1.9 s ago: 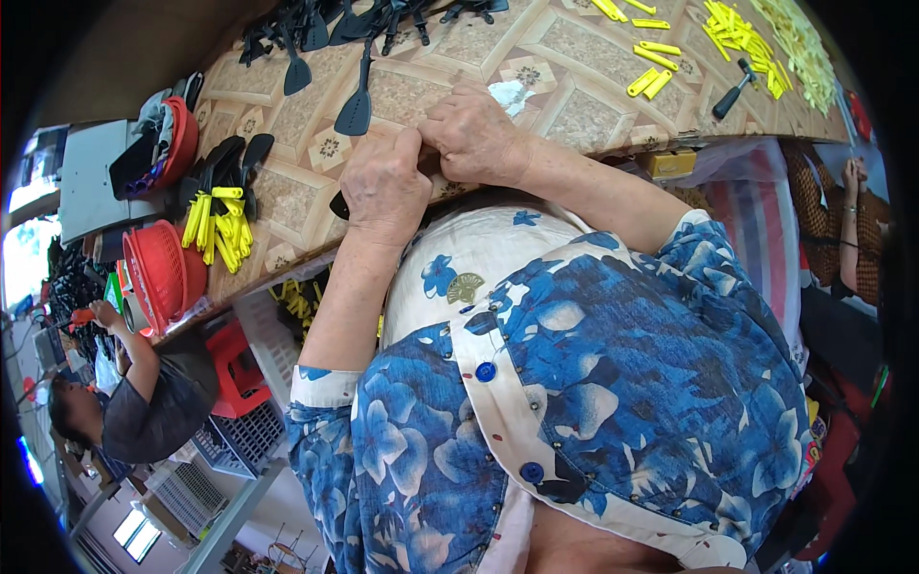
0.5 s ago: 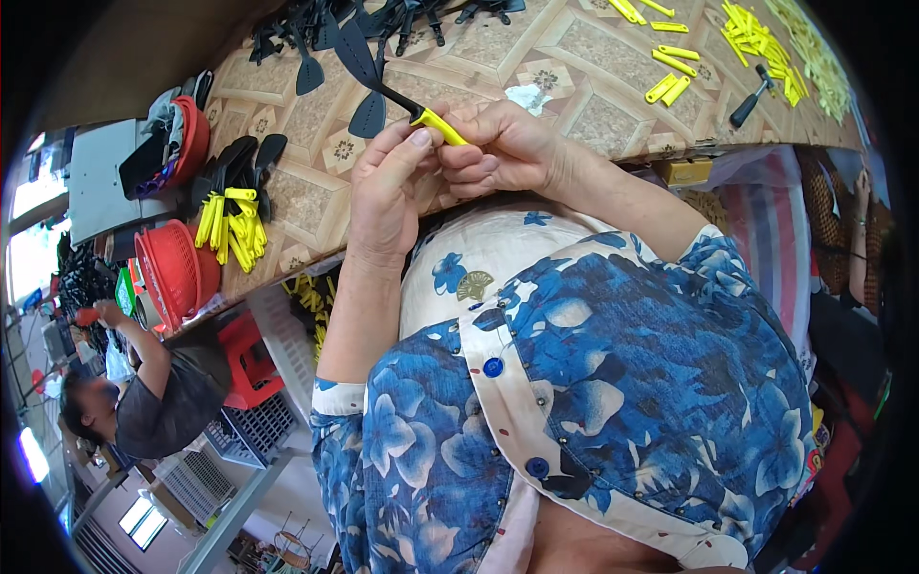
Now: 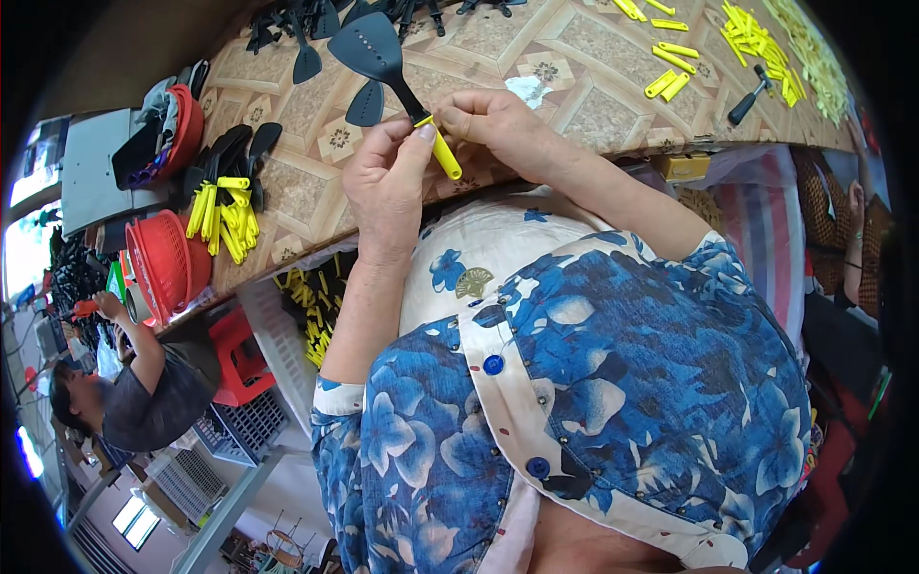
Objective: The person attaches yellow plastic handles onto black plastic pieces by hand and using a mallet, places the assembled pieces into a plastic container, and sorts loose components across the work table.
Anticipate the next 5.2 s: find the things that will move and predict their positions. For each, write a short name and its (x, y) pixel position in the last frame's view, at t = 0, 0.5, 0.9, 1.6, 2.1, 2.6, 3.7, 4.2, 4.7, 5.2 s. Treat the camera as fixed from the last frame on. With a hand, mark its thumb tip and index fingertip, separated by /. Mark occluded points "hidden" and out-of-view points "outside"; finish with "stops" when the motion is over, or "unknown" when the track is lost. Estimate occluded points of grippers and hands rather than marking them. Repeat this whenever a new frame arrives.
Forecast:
black spatula with yellow handle: (409, 99) (349, 111) (198, 197) hidden hidden hidden hidden hidden hidden hidden
black slotted spatula head: (366, 102) (366, 102) (366, 102) (393, 64) (451, 89) (462, 136) (468, 169) (467, 174) (451, 131) hidden
yellow plastic handle half: hidden hidden hidden hidden hidden outside (459, 76) (460, 83) (453, 90) (469, 92)
left hand: (423, 127)/(426, 121) (368, 133)/(372, 131) (217, 209)/(206, 213) (383, 81)/(368, 78) (427, 110)/(425, 104) (448, 94)/(458, 99) (452, 124)/(463, 120) (456, 134)/(466, 128) (445, 144)/(450, 140) (466, 134)/(462, 141)
right hand: (435, 113)/(430, 129) (442, 121)/(431, 124) (441, 113)/(431, 121) (447, 115)/(441, 122) outside outside (448, 59)/(443, 42) (449, 65)/(447, 47) (438, 82)/(454, 51) (460, 85)/(462, 59)

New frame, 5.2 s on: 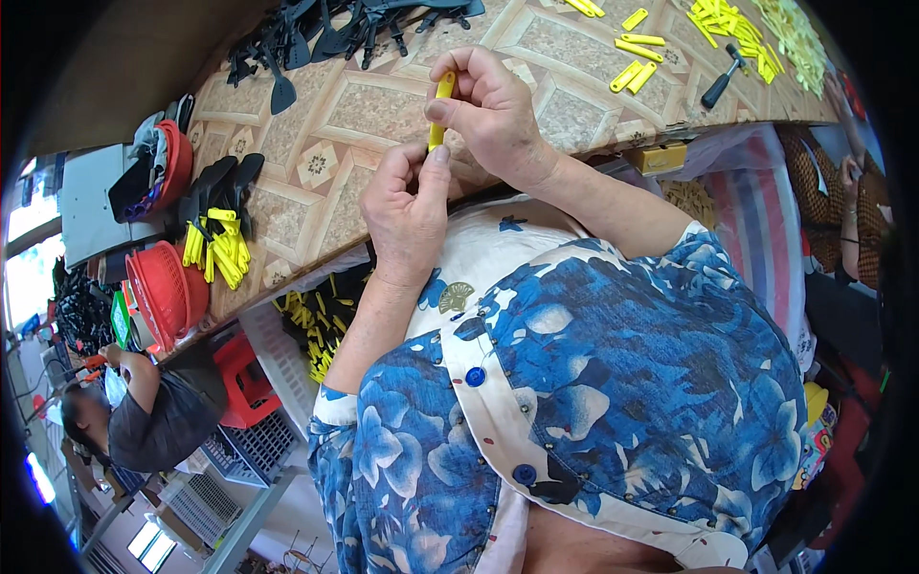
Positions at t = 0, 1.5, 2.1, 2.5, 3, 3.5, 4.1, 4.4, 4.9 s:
black slotted spatula head: hidden (431, 159) (412, 211) (404, 208) (408, 209) (415, 213) (421, 218) stops
yellow plastic handle half: (441, 110) (436, 149) (412, 97) (403, 111) (403, 110) (412, 126) (426, 140) (422, 146) (428, 149)
yellow plastic handle cover: hidden (559, 1) (559, 1) (560, 42) (566, 39) (416, 118) (429, 138) (424, 144) (431, 148)
left hand: (441, 152)/(439, 158) (428, 168)/(436, 131) (405, 149)/(407, 137) (402, 157)/(407, 151) (401, 156)/(412, 149) (412, 158)/(421, 149) (425, 160)/(431, 147) (424, 161)/(431, 151) (428, 167)/(439, 158)
right hand: (431, 104)/(430, 79) (447, 131)/(454, 128) outside (557, 5)/outside (570, 34)/(565, 29) (424, 113)/(408, 106) (427, 124)/(421, 122) (423, 131)/(413, 129) (430, 137)/(434, 138)

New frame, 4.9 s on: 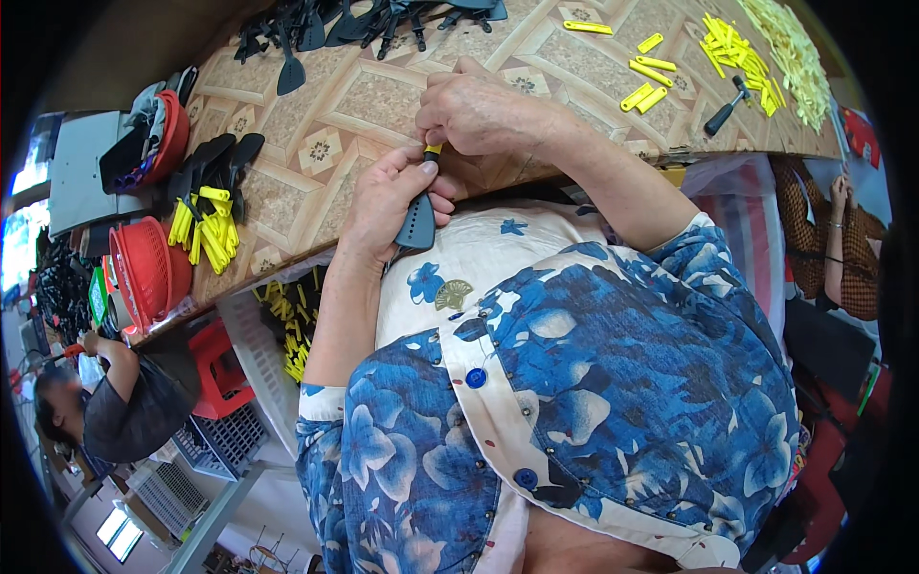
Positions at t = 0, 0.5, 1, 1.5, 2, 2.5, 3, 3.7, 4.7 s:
black slotted spatula head: (418, 220) (419, 222) (424, 172) (424, 175) (419, 170) (418, 173) (413, 181) (414, 187) (414, 194)
yellow plastic handle half: (434, 146) (437, 148) (432, 160) (430, 167) (425, 160) (426, 162) (420, 173) (421, 181) (420, 188)
yellow plastic handle cover: (434, 146) (436, 148) (431, 160) (429, 168) (427, 161) (428, 162) (421, 173) (421, 182) (419, 188)
left hand: (432, 164)/(443, 157) (436, 166)/(442, 158) (434, 183)/(416, 168) (432, 183)/(414, 174) (427, 174)/(416, 165) (427, 178)/(417, 168) (421, 187)/(414, 172) (421, 191)/(412, 183) (418, 200)/(414, 187)
right hand: (437, 134)/(440, 136) (437, 138)/(443, 137) (443, 154)/(441, 147) (439, 163)/(438, 152) (438, 154)/(438, 146) (440, 158)/(440, 150) (437, 172)/(436, 160) (445, 187)/(439, 175) (438, 191)/(440, 181)

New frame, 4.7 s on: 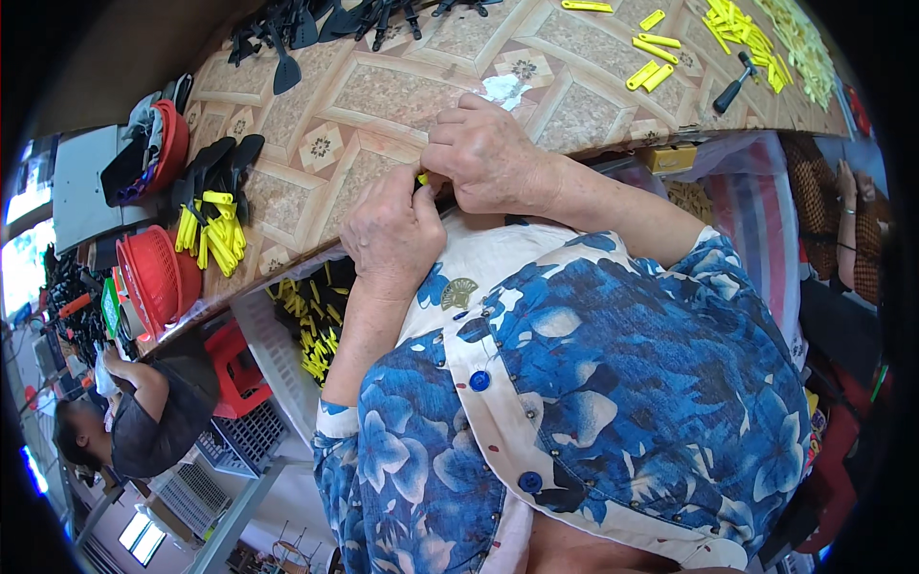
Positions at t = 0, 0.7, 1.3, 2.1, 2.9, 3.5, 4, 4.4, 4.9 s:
black slotted spatula head: (418, 185) (422, 178) (426, 171) (421, 149) (427, 162) (375, 244) (371, 279) (371, 272) (372, 267)
yellow plastic handle half: (424, 178) (441, 168) (431, 162) (433, 142) (445, 149) (392, 148) (364, 194) (362, 188) (362, 197)
yellow plastic handle cover: (424, 178) (441, 168) (431, 162) (433, 142) (445, 149) (392, 148) (364, 194) (362, 188) (362, 197)
small mallet with black grip: (735, 85) (735, 85) (735, 85) (735, 85) (735, 85) (735, 85) (748, 73) (613, 40) (391, 184)
left hand: (423, 191)/(417, 178) (436, 178)/(433, 166) (431, 177)/(422, 177) (407, 167)/(404, 160) (434, 171)/(430, 155) (383, 187)/(382, 183) (364, 231)/(367, 231) (366, 224)/(366, 229) (366, 218)/(365, 226)
right hand: (442, 181)/(444, 170) (453, 166)/(454, 158) (457, 158)/(451, 154) (457, 135)/(452, 134) (457, 134)/(449, 125) (634, 35)/(640, 25) (740, 86)/(745, 89) (607, 53)/(597, 19) (443, 190)/(426, 180)

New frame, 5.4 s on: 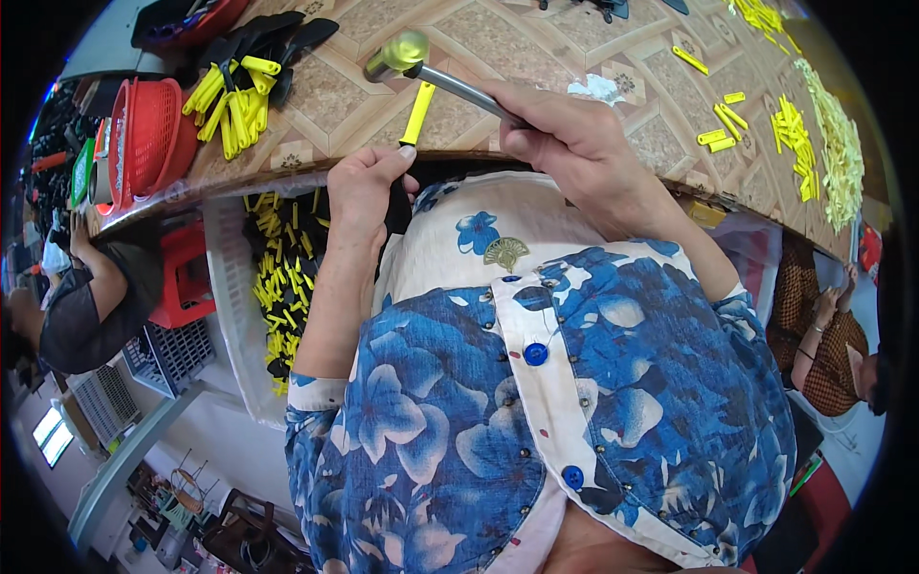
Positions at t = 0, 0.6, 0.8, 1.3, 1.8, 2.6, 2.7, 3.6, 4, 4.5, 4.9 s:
black slotted spatula head: (398, 205) (398, 206) (395, 205) (389, 190) (432, 166) (417, 89) (452, 29) (297, 40) hidden hidden hidden
yellow plastic handle half: (419, 113) (420, 115) (415, 114) (408, 115) (463, 78) (515, 119) (536, 93) (251, 74) hidden hidden hidden
yellow plastic handle cover: (419, 113) (420, 115) (415, 114) (408, 115) (463, 78) (515, 119) (536, 93) (251, 74) hidden hidden hidden
small mallet with black grip: (481, 99) (477, 135) (487, 93) (704, 93) (770, 171) stops
bunch of yellow-handled black spatulas: (246, 86) (246, 86) (246, 86) (246, 86) (246, 86) (246, 86) (246, 86) (246, 86) (246, 86) (273, 71) (273, 66)
left hand: (409, 154)/(405, 159) (409, 152)/(408, 160) (405, 151)/(403, 159) (399, 153)/(395, 159) (439, 132)/(439, 123) (438, 148)/(456, 127) (439, 133)/(456, 117) (255, 74)/(241, 70) (225, 101)/(216, 88) (251, 48)/(222, 59) (258, 41)/(230, 43)
right hand: (514, 138)/(478, 91) (503, 160)/(489, 151) (505, 127)/(489, 121) (689, 70)/(690, 52) (766, 146)/(778, 158) (515, 107)/(493, 109) (531, 83)/(509, 77) (497, 131)/(473, 105) (494, 132)/(470, 111) (402, 92)/(395, 64) (337, 56)/(358, 42)

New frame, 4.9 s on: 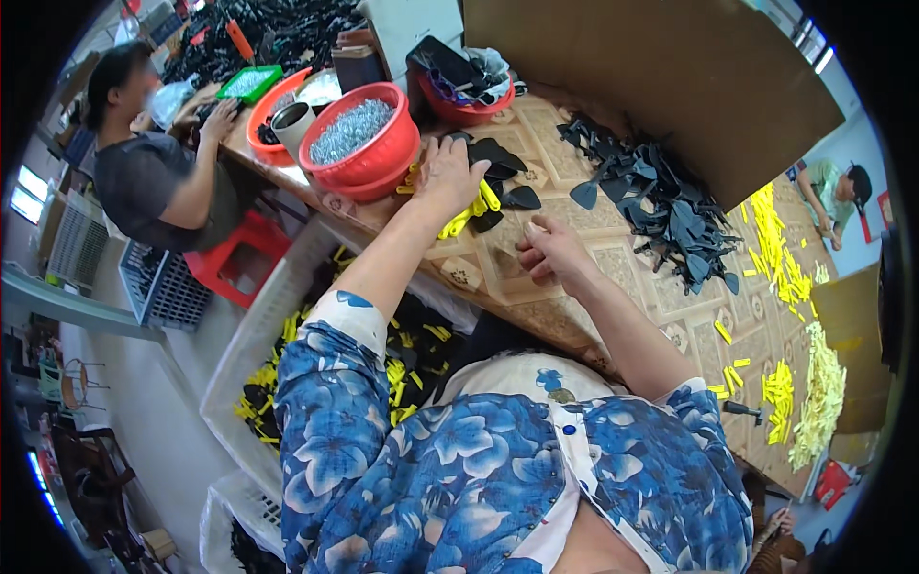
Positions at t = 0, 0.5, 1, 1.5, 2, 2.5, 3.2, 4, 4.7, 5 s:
bunch of yellow-handled black spatulas: (478, 191) (481, 198) (514, 225) (448, 280) (354, 393) hidden hidden hidden hidden hidden
left hand: (485, 166)/(464, 145) (493, 157)/(454, 151) (504, 190)/(486, 194) (403, 254)/(421, 244) (325, 389)/(340, 370) (378, 351)/(365, 347) (466, 333)/(460, 336) (406, 349)/(392, 346) (573, 258)/(585, 233) (575, 250)/(583, 236)
right hand: (527, 226)/(533, 220) (501, 184)/(501, 196) (513, 203)/(510, 194) (433, 283)/(437, 248) (404, 346)/(400, 332) (555, 232)/(542, 226) (593, 267)/(587, 259) (587, 267)/(583, 266) (576, 307)/(571, 295) (574, 303)/(572, 288)

